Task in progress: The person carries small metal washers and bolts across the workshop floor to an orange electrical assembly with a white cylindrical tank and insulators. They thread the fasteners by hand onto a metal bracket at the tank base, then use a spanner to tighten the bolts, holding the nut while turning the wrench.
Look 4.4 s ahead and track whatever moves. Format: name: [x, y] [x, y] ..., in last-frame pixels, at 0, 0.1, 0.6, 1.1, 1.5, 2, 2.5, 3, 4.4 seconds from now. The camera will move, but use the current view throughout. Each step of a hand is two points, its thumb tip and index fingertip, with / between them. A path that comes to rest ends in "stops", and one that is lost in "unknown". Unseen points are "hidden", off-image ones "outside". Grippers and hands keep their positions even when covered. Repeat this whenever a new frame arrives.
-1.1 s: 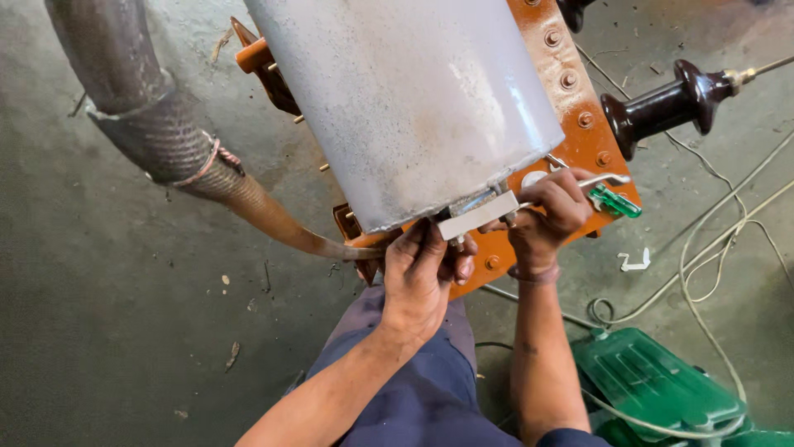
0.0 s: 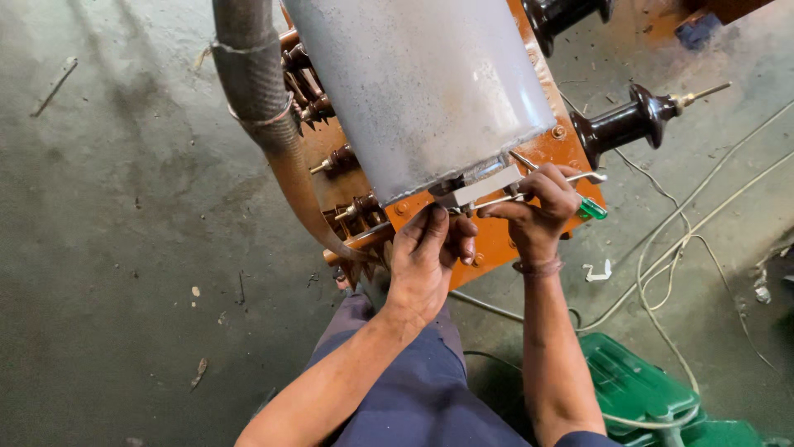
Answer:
silver ring spanner: [530, 192] [552, 203] [588, 220] [519, 196] [585, 202] [559, 199] [560, 207] [575, 198] [567, 206]
right hand: [478, 211]/[519, 195] [486, 217]/[528, 204] [496, 220]/[523, 214] [476, 208]/[513, 201] [493, 211]/[536, 206] [489, 213]/[530, 204] [495, 213]/[537, 204] [490, 215]/[531, 203] [499, 210]/[531, 207]

